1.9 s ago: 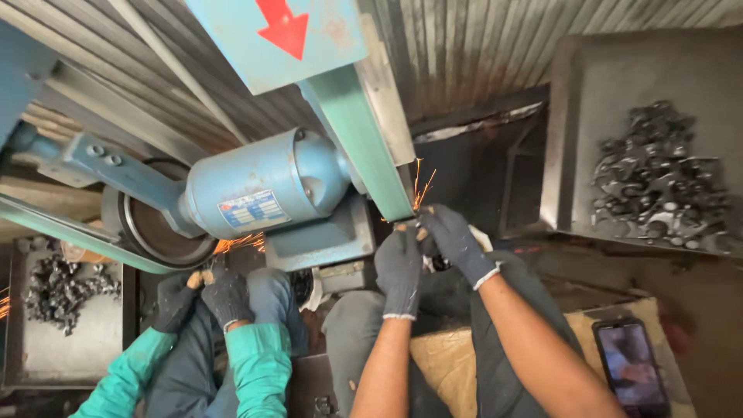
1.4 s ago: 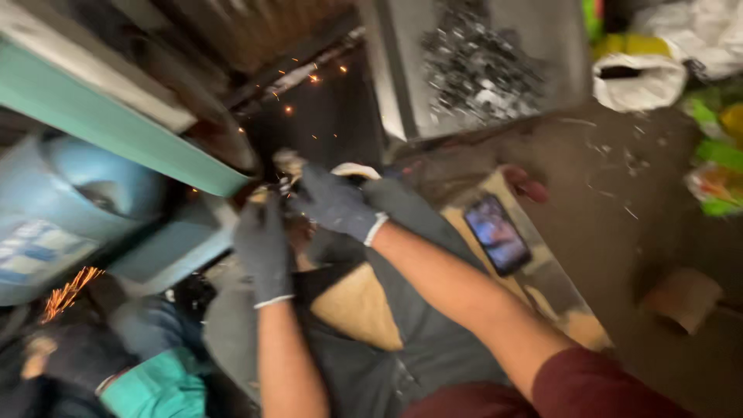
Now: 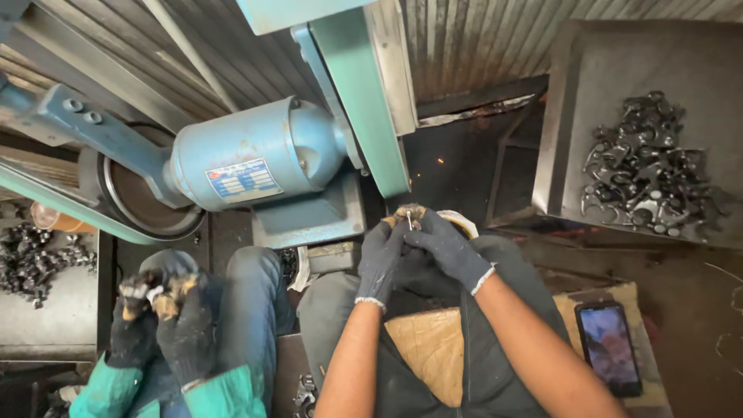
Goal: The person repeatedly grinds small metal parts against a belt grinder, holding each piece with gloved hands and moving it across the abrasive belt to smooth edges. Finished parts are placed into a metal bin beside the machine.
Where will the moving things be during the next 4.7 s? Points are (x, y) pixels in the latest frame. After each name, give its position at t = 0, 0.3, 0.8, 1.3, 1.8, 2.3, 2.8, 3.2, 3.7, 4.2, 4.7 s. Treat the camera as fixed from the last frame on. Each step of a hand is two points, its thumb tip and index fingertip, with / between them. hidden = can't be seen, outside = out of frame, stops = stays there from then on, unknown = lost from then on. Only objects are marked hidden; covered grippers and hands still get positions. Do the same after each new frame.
small forked metal part: (410, 217) (405, 207) (408, 203) (421, 213) (421, 187) hidden hidden hidden hidden hidden hidden
small forked metal part: hidden hidden hidden hidden hidden hidden (490, 222) (461, 264) (422, 223) (405, 202) (417, 207)
left hand: (403, 222)/(403, 219) (392, 208)/(393, 229) (400, 215)/(412, 223) (408, 221)/(414, 220) (441, 229)/(428, 207) (440, 248)/(431, 235) (451, 260)/(445, 218) (445, 268)/(447, 243) (413, 237)/(407, 216) (393, 205)/(393, 216) (410, 216)/(401, 225)
right hand: (409, 234)/(401, 210) (401, 218)/(392, 209) (403, 217)/(392, 208) (416, 225)/(415, 202) (419, 172)/(423, 164) (616, 182)/(612, 170) (492, 223)/(502, 204) (461, 247)/(472, 216) (440, 236)/(430, 229) (411, 203)/(406, 205) (426, 217)/(422, 210)

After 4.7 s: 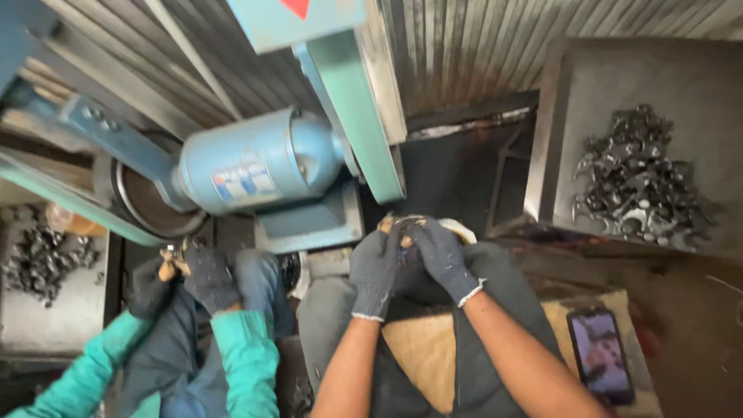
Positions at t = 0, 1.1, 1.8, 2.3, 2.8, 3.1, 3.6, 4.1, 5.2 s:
small forked metal part: (406, 221) (397, 214) (405, 228) (389, 216) (403, 210) (418, 203) (416, 241) (398, 218) (405, 221)
left hand: (399, 229)/(391, 237) (389, 220)/(396, 229) (395, 241)/(391, 222) (383, 223)/(379, 234) (402, 219)/(398, 228) (417, 210)/(412, 222) (411, 244)/(422, 243) (389, 222)/(403, 230) (392, 221)/(398, 220)
right hand: (415, 230)/(412, 224) (403, 219)/(404, 216) (412, 231)/(407, 221) (395, 214)/(396, 219) (417, 209)/(412, 206) (429, 204)/(428, 194) (415, 259)/(408, 228) (393, 234)/(386, 223) (400, 240)/(395, 213)

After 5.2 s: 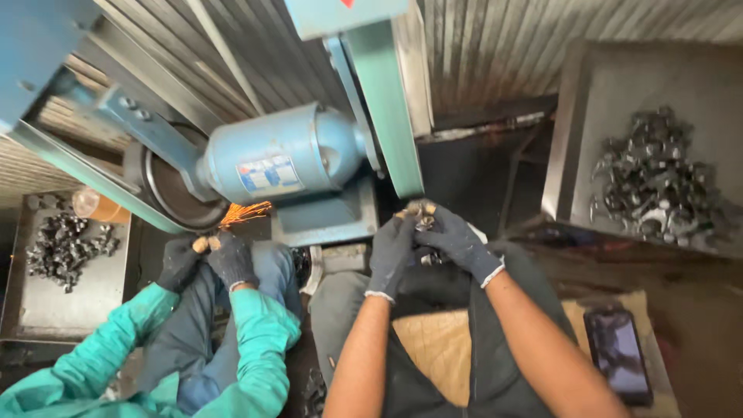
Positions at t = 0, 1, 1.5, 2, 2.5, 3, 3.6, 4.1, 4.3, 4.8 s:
small forked metal part: (423, 218) (428, 217) (430, 191) hidden hidden hidden hidden hidden hidden hidden
small forked metal part: hidden hidden hidden hidden hidden hidden (554, 227) (446, 275) (444, 269) (434, 243)
left hand: (409, 218)/(415, 217) (421, 227)/(426, 235) (435, 221)/(441, 210) (439, 247)/(433, 235) (447, 269)/(436, 259) (476, 273)/(456, 272) (469, 268)/(468, 240) (430, 265)/(437, 256) (435, 276)/(437, 254) (420, 262)/(413, 234)
right hand: (417, 237)/(413, 210) (431, 222)/(433, 199) (436, 179)/(435, 173) (583, 209)/(601, 195) (616, 263)/(638, 247) (619, 229)/(643, 216) (575, 219)/(585, 199) (458, 274)/(453, 255) (459, 271)/(453, 255) (451, 257)/(440, 249)

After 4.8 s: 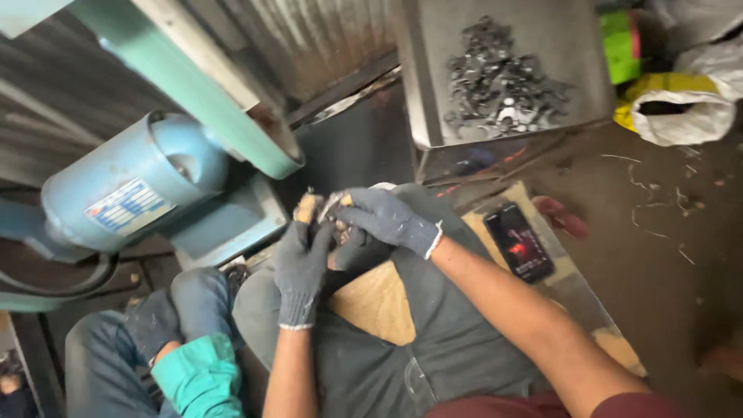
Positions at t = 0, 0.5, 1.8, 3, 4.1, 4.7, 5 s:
small forked metal part: (329, 209) (299, 199) (318, 192) (321, 192) (322, 194) (305, 188) (317, 181)
left hand: (324, 232)/(309, 209) (288, 205)/(289, 202) (310, 199)/(307, 194) (313, 202)/(319, 197) (320, 203)/(314, 191) (301, 190)/(303, 196) (316, 189)/(317, 199)
right hand: (345, 215)/(336, 213) (309, 196)/(305, 195) (330, 200)/(331, 196) (331, 202)/(334, 194) (330, 189)/(327, 188) (314, 181)/(319, 182) (327, 178)/(324, 177)

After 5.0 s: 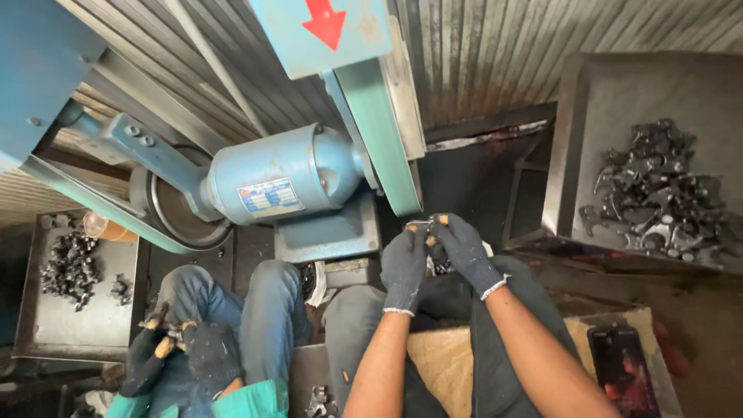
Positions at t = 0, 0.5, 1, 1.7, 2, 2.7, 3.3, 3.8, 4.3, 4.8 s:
small forked metal part: (424, 223) (439, 214) (440, 260) (418, 224) (424, 247) (424, 232) (427, 248) (416, 222) (433, 230) (432, 217)
left hand: (421, 231)/(417, 238) (432, 220)/(429, 225) (432, 259)/(441, 257) (414, 230)/(422, 230) (416, 249)/(424, 249) (418, 240)/(424, 237) (421, 246)/(425, 257) (414, 236)/(423, 239) (425, 238)/(430, 246) (421, 237)/(424, 244)
right hand: (436, 224)/(431, 221) (448, 221)/(448, 207) (435, 283)/(427, 249) (412, 231)/(409, 227) (422, 260)/(416, 238) (421, 245)/(415, 228) (423, 267)/(415, 236) (410, 230)/(410, 231) (438, 223)/(444, 202) (444, 216)/(445, 199)

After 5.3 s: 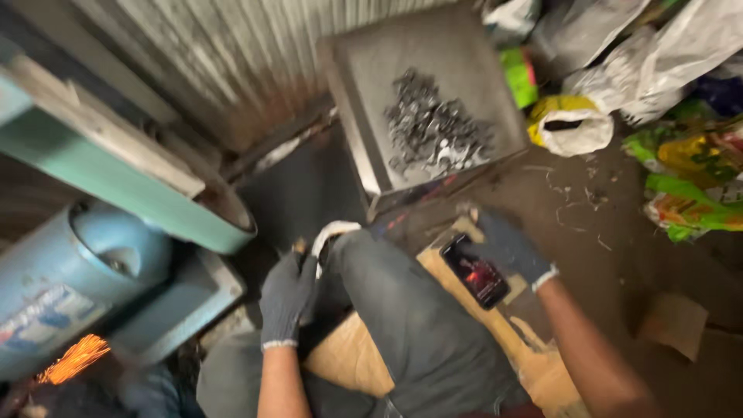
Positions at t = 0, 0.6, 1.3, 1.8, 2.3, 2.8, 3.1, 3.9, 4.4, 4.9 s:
small forked metal part: hidden hidden (314, 291) (307, 277) (309, 280) (307, 276) (276, 266) (271, 252) (285, 229) (263, 241)
left hand: (313, 256)/(303, 254) (327, 284)/(315, 287) (326, 305)/(322, 290) (308, 281)/(305, 262) (311, 288)/(309, 272) (305, 296)/(286, 276) (277, 286)/(271, 278) (263, 262)/(255, 256) (274, 243)/(271, 233) (258, 246)/(260, 259)
right hand: (464, 248)/(471, 212) (419, 144)/(425, 122) (316, 290)/(313, 278) (469, 262)/(481, 225) (337, 282)/(339, 269) (322, 280)/(313, 276) (272, 261)/(267, 258) (285, 253)/(282, 248) (295, 237)/(293, 230) (272, 240)/(272, 238)

